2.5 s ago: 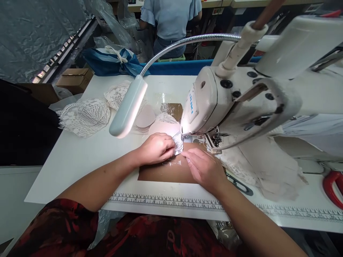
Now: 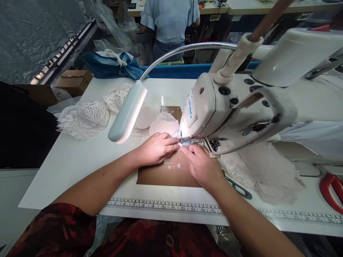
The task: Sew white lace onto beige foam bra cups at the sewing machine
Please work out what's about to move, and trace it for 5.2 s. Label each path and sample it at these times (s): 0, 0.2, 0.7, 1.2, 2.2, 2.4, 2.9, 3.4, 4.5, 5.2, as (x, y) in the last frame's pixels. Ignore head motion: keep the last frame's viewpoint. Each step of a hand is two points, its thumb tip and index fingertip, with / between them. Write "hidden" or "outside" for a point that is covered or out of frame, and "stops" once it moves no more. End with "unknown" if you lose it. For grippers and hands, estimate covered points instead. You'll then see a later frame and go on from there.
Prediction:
beige foam bra cup with white lace: (165, 129) (165, 128) (164, 126) (163, 131) (159, 147) (159, 147) (160, 148) (162, 150) (161, 144) (159, 135)
left hand: (176, 151)/(181, 147) (176, 148)/(179, 143) (175, 147)/(179, 141) (175, 152)/(173, 137) (179, 159)/(180, 149) (178, 161)/(181, 148) (173, 155)/(167, 159) (177, 172)/(171, 169) (175, 156)/(181, 150) (172, 150)/(178, 148)
right hand: (193, 156)/(181, 147) (193, 154)/(180, 145) (193, 155)/(180, 146) (192, 155)/(181, 146) (190, 157)/(180, 149) (190, 157)/(181, 150) (186, 157)/(182, 149) (182, 162)/(182, 164) (185, 163)/(183, 163) (184, 160)/(180, 154)

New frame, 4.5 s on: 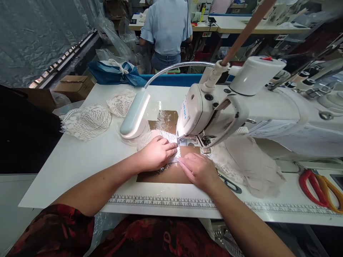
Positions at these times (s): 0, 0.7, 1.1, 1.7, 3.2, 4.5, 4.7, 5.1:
beige foam bra cup with white lace: (160, 144) (158, 137) (160, 133) (162, 159) (167, 163) (164, 143) stops
small black thread snips: (230, 185) (230, 185) (230, 185) (215, 172) (184, 163) (181, 162) stops
left hand: (173, 155)/(178, 150) (170, 149)/(176, 148) (167, 144)/(173, 139) (164, 173)/(168, 174) (169, 148)/(175, 141) (166, 151)/(176, 146) (168, 152)/(177, 148) (168, 152)/(178, 149)
right hand: (182, 161)/(180, 161) (181, 158)/(177, 153) (179, 158)/(176, 150) (222, 178)/(211, 168) (188, 161)/(177, 155) stops

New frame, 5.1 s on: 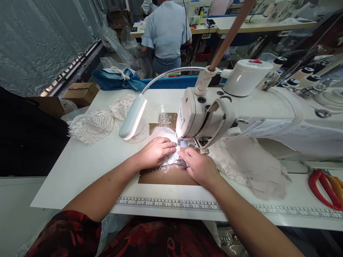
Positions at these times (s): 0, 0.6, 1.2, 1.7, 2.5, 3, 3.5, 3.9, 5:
beige foam bra cup with white lace: (164, 143) (164, 141) (166, 157) (168, 182) (166, 181) (166, 183) (165, 187) (170, 186) (167, 185)
left hand: (169, 154)/(179, 150) (167, 151)/(175, 143) (166, 150)/(167, 134) (172, 171)/(172, 164) (175, 164)/(173, 166) (177, 168)/(170, 171) (180, 173)/(166, 173) (168, 175)/(175, 164) (178, 169)/(175, 170)
right hand: (189, 162)/(179, 154) (191, 159)/(181, 150) (183, 160)/(176, 152) (178, 166)/(179, 165) (179, 165)/(177, 161) (178, 165)/(176, 163) (176, 164)/(176, 165) (175, 166)/(173, 164) (178, 168)/(176, 165)

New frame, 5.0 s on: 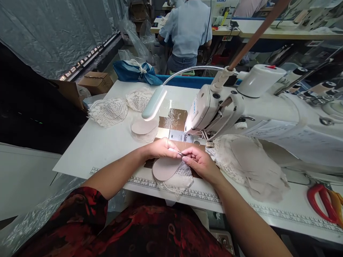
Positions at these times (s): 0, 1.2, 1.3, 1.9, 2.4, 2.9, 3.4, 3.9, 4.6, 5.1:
small black thread snips: (184, 155) (188, 154) (188, 154) (190, 153) (191, 153) (189, 156) (189, 156) (185, 156) (189, 161) (184, 158)
left hand: (183, 157)/(179, 159) (182, 152)/(180, 153) (182, 152)/(179, 153) (183, 152)/(179, 153) (182, 152)/(179, 153) (182, 153)/(180, 154) (182, 153)/(180, 154) (179, 159)/(182, 155) (173, 156)/(170, 155) (182, 160)/(182, 161)
right hand: (183, 157)/(181, 155) (186, 156)/(186, 157) (186, 156)/(186, 157) (188, 154)/(188, 155) (192, 152)/(184, 151) (185, 157)/(183, 156) (186, 156)/(184, 156) (182, 158)/(181, 155) (185, 165)/(186, 164) (182, 161)/(178, 157)

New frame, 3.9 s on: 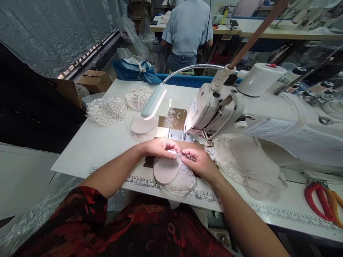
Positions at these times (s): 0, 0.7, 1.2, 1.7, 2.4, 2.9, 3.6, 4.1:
beige foam bra cup with white lace: (172, 172) (167, 172) (171, 178) (172, 178) (188, 188) stops
beige foam bra cup with white lace: (143, 126) (143, 126) (143, 126) (143, 126) (154, 164) (152, 169) (154, 169) (160, 167)
small black thread snips: (185, 155) (189, 160) (184, 157) (189, 150) (186, 153) (182, 150) (175, 152) (182, 149)
left hand: (179, 158)/(181, 154) (173, 155)/(170, 154) (182, 159)/(181, 161) (180, 161)/(168, 165) (165, 141)/(163, 144) (174, 154)/(170, 152) (175, 157)/(170, 159) (165, 162)/(164, 158)
right hand: (182, 157)/(180, 154) (185, 164)/(186, 164) (182, 161)/(178, 156) (186, 154)/(185, 151) (179, 156)/(178, 152) (174, 152)/(174, 152) (174, 154)/(173, 154) (174, 152)/(176, 155)

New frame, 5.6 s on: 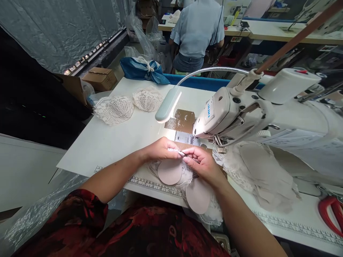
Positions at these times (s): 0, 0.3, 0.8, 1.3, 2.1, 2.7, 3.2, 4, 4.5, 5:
beige foam bra cup with white lace: (199, 196) (199, 196) (199, 196) (199, 196) (199, 196) (198, 197) (167, 164) hidden hidden hidden
beige foam bra cup with white lace: (171, 172) (171, 173) (170, 176) (167, 179) (168, 179) (168, 177) (154, 159) hidden hidden hidden
small black thread snips: (184, 155) (184, 155) (184, 155) (215, 175) (183, 160) (211, 171) (178, 148) (190, 172) (227, 200) (227, 200)
left hand: (184, 157)/(178, 159) (184, 159)/(177, 161) (184, 163)/(173, 161) (173, 170)/(168, 164) (182, 165)/(171, 165) (179, 169)/(179, 164) (144, 144)/(140, 146) (163, 147)/(166, 134) (259, 186)/(284, 168) (278, 178)/(280, 165)
right hand: (184, 157)/(181, 154) (185, 157)/(182, 157) (183, 156)/(183, 157) (201, 177)/(204, 170) (183, 162)/(181, 160) (200, 174)/(202, 169) (177, 148)/(172, 142) (195, 174)/(184, 167) (219, 195)/(210, 184) (222, 197)/(212, 186)

